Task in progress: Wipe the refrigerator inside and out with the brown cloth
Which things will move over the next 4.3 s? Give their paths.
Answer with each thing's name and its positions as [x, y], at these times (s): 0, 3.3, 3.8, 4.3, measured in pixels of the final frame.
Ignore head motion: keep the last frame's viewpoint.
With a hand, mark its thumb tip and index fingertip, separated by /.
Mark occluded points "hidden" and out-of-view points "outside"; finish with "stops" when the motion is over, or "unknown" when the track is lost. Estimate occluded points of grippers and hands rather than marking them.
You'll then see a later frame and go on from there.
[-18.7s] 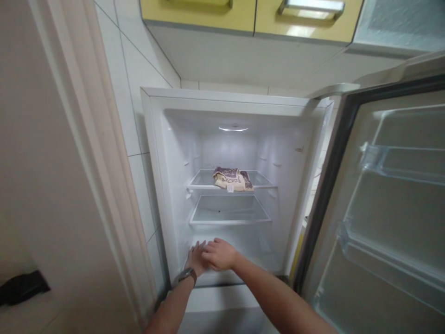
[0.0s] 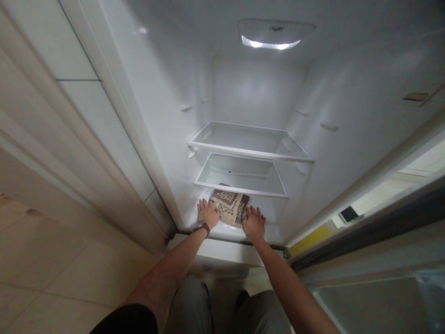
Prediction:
brown patterned cloth: [229, 208] [227, 179] [232, 193] [242, 186]
right hand: [248, 216]/[247, 209] [230, 181]/[229, 176] [222, 197]/[225, 188] [238, 187]/[238, 180]

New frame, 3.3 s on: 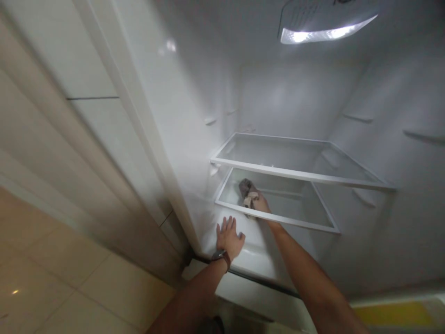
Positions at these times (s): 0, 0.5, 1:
brown patterned cloth: [249, 196] [255, 213] [267, 205]
right hand: [253, 198]/[252, 192] [243, 218]/[248, 207] [262, 206]/[262, 197]

